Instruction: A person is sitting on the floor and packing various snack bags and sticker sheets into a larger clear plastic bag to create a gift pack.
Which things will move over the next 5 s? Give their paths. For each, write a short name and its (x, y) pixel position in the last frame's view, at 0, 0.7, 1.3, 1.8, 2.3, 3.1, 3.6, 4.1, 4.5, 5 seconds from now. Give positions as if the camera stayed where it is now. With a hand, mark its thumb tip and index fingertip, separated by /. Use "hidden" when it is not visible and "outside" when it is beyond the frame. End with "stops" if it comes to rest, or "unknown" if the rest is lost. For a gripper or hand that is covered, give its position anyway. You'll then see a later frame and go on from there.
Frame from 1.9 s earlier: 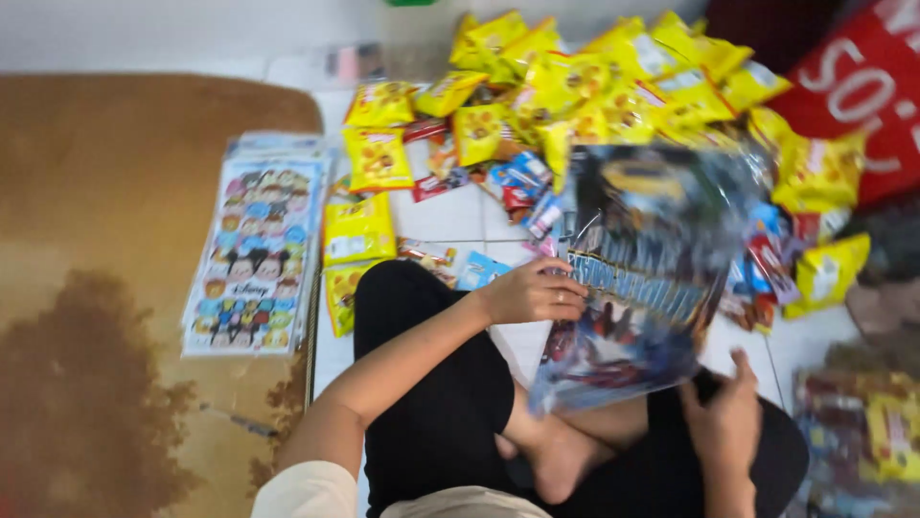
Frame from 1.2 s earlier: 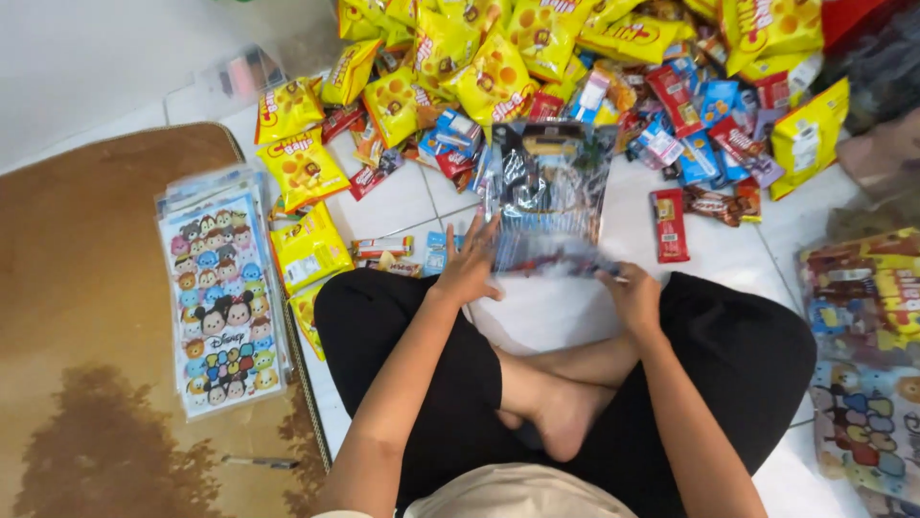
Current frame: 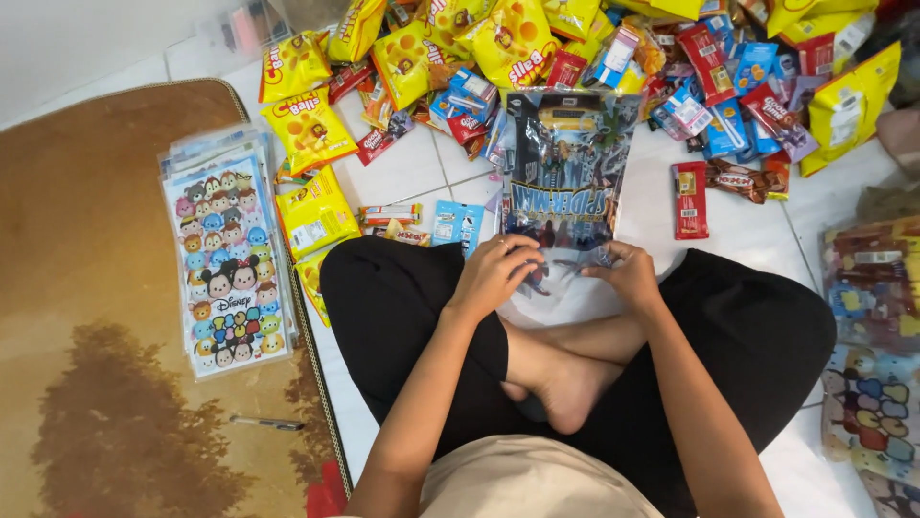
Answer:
Spider-Man plastic gift bag: (563, 180) (570, 190) (588, 190) (581, 191) (565, 178) (556, 177) (570, 189) (565, 186) (555, 175) (549, 179)
small blue milk carton: (724, 129) (724, 129) (724, 129) (732, 163) (543, 264) (556, 265) (566, 267) (566, 267) hidden hidden
brown wafer packet: (737, 178) (737, 178) (737, 178) (737, 178) (737, 178) (737, 178) (737, 178) (744, 174) (538, 266) (518, 272)
left hand: (536, 266)/(539, 263) (519, 273)/(546, 245) (534, 271)/(556, 243) (526, 269)/(551, 241) (509, 280)/(538, 248) (508, 277)/(533, 242) (517, 277)/(546, 245) (515, 271)/(542, 241) (508, 269)/(528, 243) (507, 270)/(526, 245)
right hand: (582, 273)/(595, 261) (649, 246)/(657, 209) (715, 155)/(734, 126) (743, 169)/(759, 156) (544, 284)/(552, 243) (562, 282)/(558, 251) (727, 218)/(747, 179) (738, 204)/(763, 191) (556, 279)/(548, 254) (532, 265)/(533, 259)

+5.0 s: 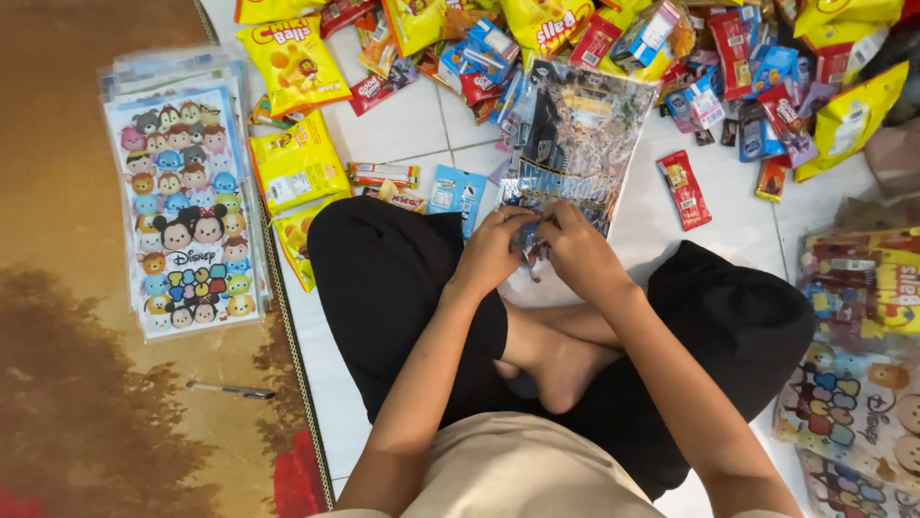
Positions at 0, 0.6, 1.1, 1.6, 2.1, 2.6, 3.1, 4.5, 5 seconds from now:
small blue milk carton: hidden hidden (566, 250) (569, 256) hidden hidden hidden (600, 243) (600, 243)
red cookie packet: (684, 190) (684, 190) (684, 190) (684, 190) (684, 190) (684, 190) (684, 190) (682, 187) (614, 237)
right hand: (538, 241)/(540, 235) (559, 248)/(549, 220) (565, 271)/(571, 239) (569, 282)/(581, 242) (581, 254)/(581, 237) (559, 287)/(560, 253) (566, 250)/(582, 243) (688, 208)/(693, 202) (565, 260)/(568, 257)

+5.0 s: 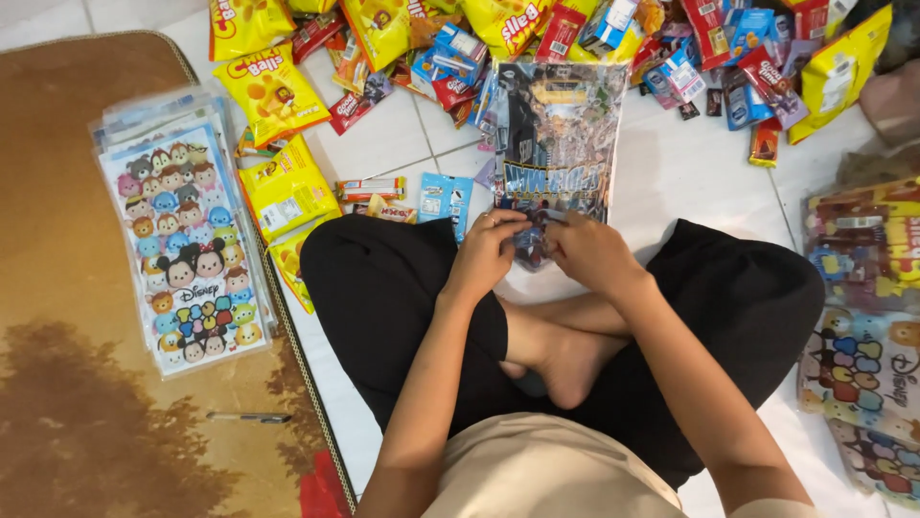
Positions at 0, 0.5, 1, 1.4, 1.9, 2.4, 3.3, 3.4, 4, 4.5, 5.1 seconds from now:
Spider-Man plastic gift bag: (555, 151) (563, 152) (577, 156) (571, 155) (558, 155) (556, 151) (558, 150) (557, 150) (567, 151) (563, 151) (558, 150)
red cookie packet: (605, 227) (550, 278) (550, 278) (550, 278) (550, 278) (550, 278) (556, 253) (558, 244) (551, 268) stops
small orange-yellow snack bar: (765, 142) (765, 142) (745, 149) (748, 197) (544, 254) (540, 258) (534, 272) stops
left hand: (504, 242)/(532, 226) (515, 246)/(542, 248) (523, 248)/(556, 237) (519, 245)/(550, 231) (508, 249)/(537, 230) (508, 242)/(536, 225) (507, 246)/(535, 226) (506, 245)/(536, 225) (514, 245)/(545, 225) (509, 243)/(540, 221) (505, 243)/(538, 219)
right hand: (559, 254)/(561, 251) (694, 179)/(708, 160) (734, 161)/(744, 169) (739, 193)/(743, 206) (570, 255)/(581, 264) (558, 260)/(568, 263) (550, 262)/(564, 245) (554, 263)/(572, 239) (667, 144)/(690, 114) (670, 114)/(707, 66) (662, 122)/(707, 57)

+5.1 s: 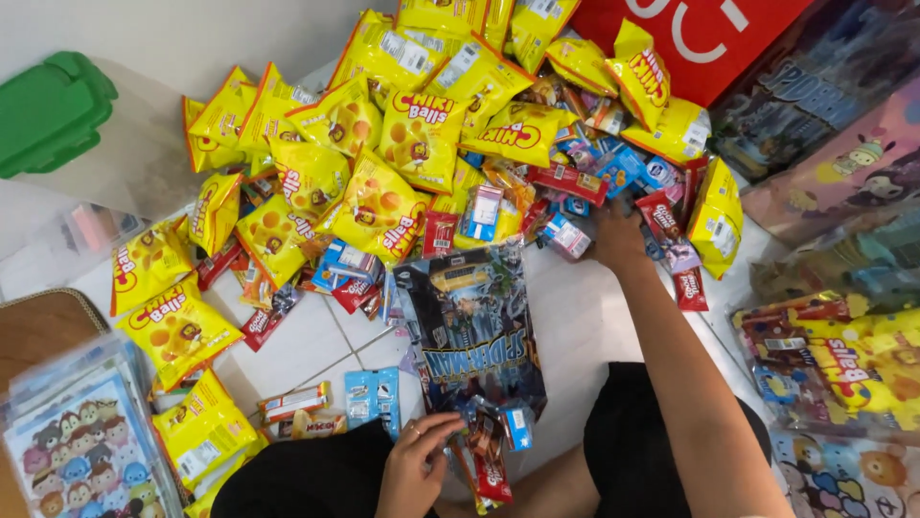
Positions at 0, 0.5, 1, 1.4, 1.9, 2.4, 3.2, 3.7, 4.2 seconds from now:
Spider-Man plastic gift bag: (471, 338) (470, 346) (461, 355) (462, 360) (461, 358) (456, 356) (467, 358) (468, 392) (460, 405)
small orange-yellow snack bar: (469, 475) (469, 475) (469, 475) (482, 476) (486, 442) (484, 450) hidden hidden hidden
tiny dark candy packet: hidden (616, 288) (462, 468) hidden hidden hidden hidden hidden hidden
left hand: (437, 454)/(465, 421) (442, 456)/(464, 429) (433, 454)/(452, 428) (436, 457)/(454, 432) (437, 456)/(451, 430) (435, 454)/(452, 430) (461, 475)/(466, 442) (430, 486)/(451, 449) (416, 495)/(432, 457)
right hand: (574, 266)/(596, 200) (612, 294)/(613, 286) (482, 475)/(458, 454) (508, 509)/(493, 476) (481, 453)/(494, 441) (474, 442)/(486, 449) (543, 437)/(519, 410) (563, 455)/(529, 433) (577, 462)/(552, 440)

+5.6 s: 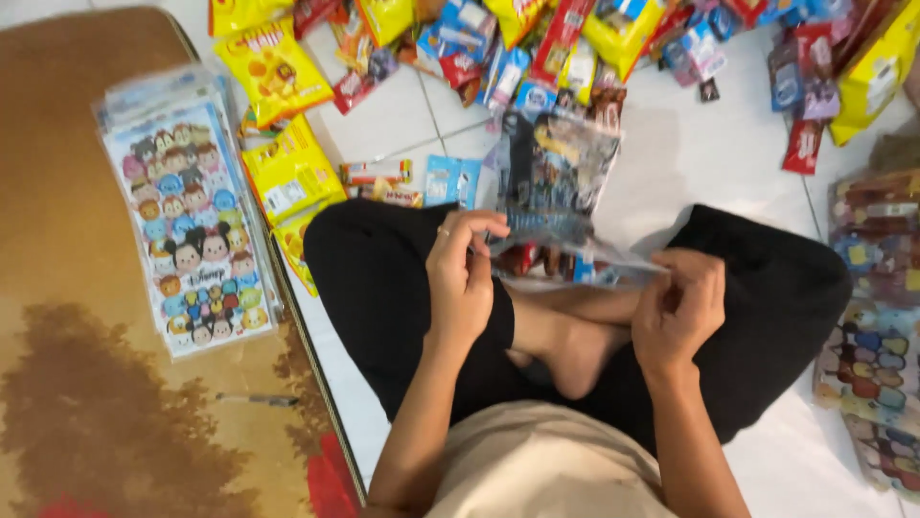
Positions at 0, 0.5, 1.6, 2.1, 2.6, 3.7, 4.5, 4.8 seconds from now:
Spider-Man plastic gift bag: (558, 201) (552, 221) (566, 264) (572, 306) (591, 340) (560, 288) (596, 294) (637, 143)
left hand: (475, 247)/(506, 234) (474, 243)/(504, 237) (464, 271)/(497, 283) (452, 298)/(486, 324) (452, 352)/(485, 388) (458, 295)/(422, 204) (504, 256)/(519, 213) (554, 240)/(535, 188)
right hand: (672, 270)/(655, 264) (674, 266)/(657, 265) (727, 312)/(718, 321) (756, 337)/(754, 354) (837, 390)/(824, 436) (720, 255)/(718, 202) (566, 246)/(577, 225) (549, 234)/(570, 202)

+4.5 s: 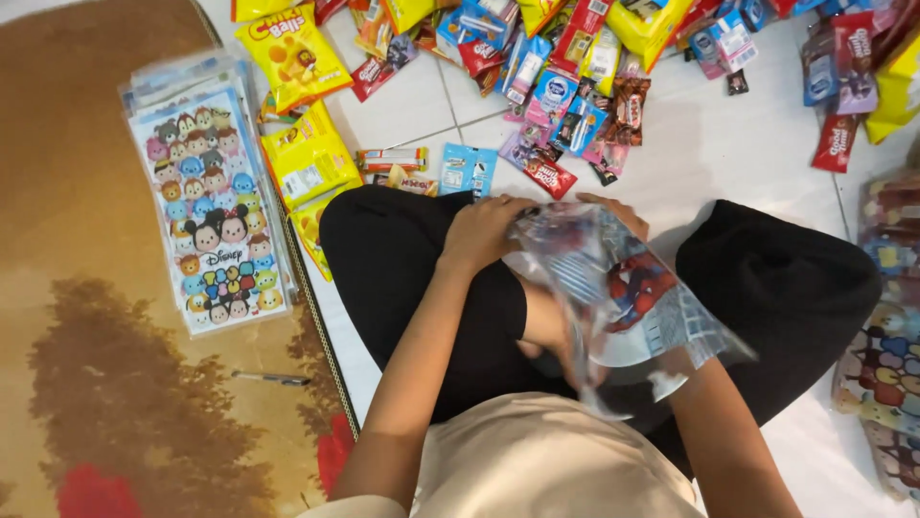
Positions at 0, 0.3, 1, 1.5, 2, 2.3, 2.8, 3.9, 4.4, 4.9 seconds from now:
Spider-Man plastic gift bag: (611, 288) (660, 134) (607, 113) (685, 135) (668, 139) (663, 143) (641, 170) (645, 245) (642, 301) (642, 250)
left hand: (519, 247)/(536, 204) (570, 231)/(554, 179) (570, 210)/(553, 174) (562, 202)/(546, 168) (537, 204)/(523, 180) (546, 213)/(522, 187) (555, 194)/(536, 173) (602, 184)/(591, 160) (543, 260)/(651, 276) (669, 231)/(650, 205)
right hand: (582, 239)/(594, 217) (565, 226)/(588, 194) (588, 219)/(593, 199) (605, 213)/(616, 195) (647, 192)/(659, 218) (601, 221)/(623, 196) (627, 205)/(649, 194) (795, 198)/(844, 206) (769, 256)/(788, 246) (767, 210)/(757, 184)

